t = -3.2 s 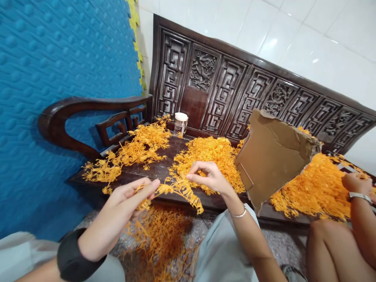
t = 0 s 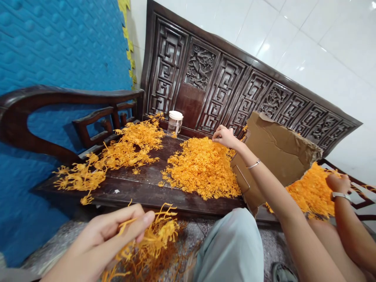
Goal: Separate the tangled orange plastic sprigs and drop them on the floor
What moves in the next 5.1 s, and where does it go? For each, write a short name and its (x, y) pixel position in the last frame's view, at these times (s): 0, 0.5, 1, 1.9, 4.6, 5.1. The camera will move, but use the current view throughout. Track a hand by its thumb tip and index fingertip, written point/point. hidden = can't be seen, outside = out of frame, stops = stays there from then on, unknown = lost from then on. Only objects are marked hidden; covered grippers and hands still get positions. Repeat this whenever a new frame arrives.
orange plastic branched sprig: (150, 233) (148, 222) (146, 209) (142, 200) hidden (145, 215)
right hand: (213, 140)/(213, 141) (214, 139)/(214, 140) (208, 136)/(206, 138) (164, 197)/(162, 193) (224, 136)/(223, 136) (230, 136)/(228, 135)

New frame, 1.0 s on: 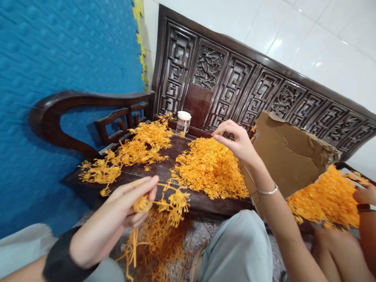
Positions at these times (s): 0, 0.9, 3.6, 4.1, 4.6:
orange plastic branched sprig: (157, 202) (154, 193) hidden (156, 209) (161, 203)
left hand: (160, 179)/(151, 202) (156, 168)/(154, 187) unknown
right hand: (216, 136)/(213, 138) (174, 192)/(171, 189) (232, 136)/(231, 136) (237, 136)/(235, 134) (233, 143)/(227, 142)

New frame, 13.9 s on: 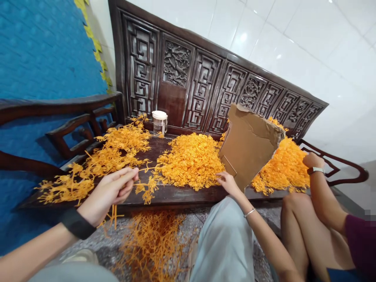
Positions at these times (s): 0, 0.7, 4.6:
right hand: (218, 179)/(214, 176) (147, 187)/(146, 173) (205, 134)/(207, 134)

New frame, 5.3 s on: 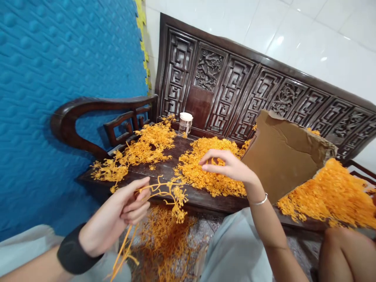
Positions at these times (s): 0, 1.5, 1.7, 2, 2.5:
orange plastic branched sprig: (157, 193) hidden hidden hidden (149, 198)
right hand: (205, 167)/(201, 165) (234, 137)/(234, 134) (232, 138)/(231, 136) (230, 141)/(229, 139) (231, 139)/(229, 134)

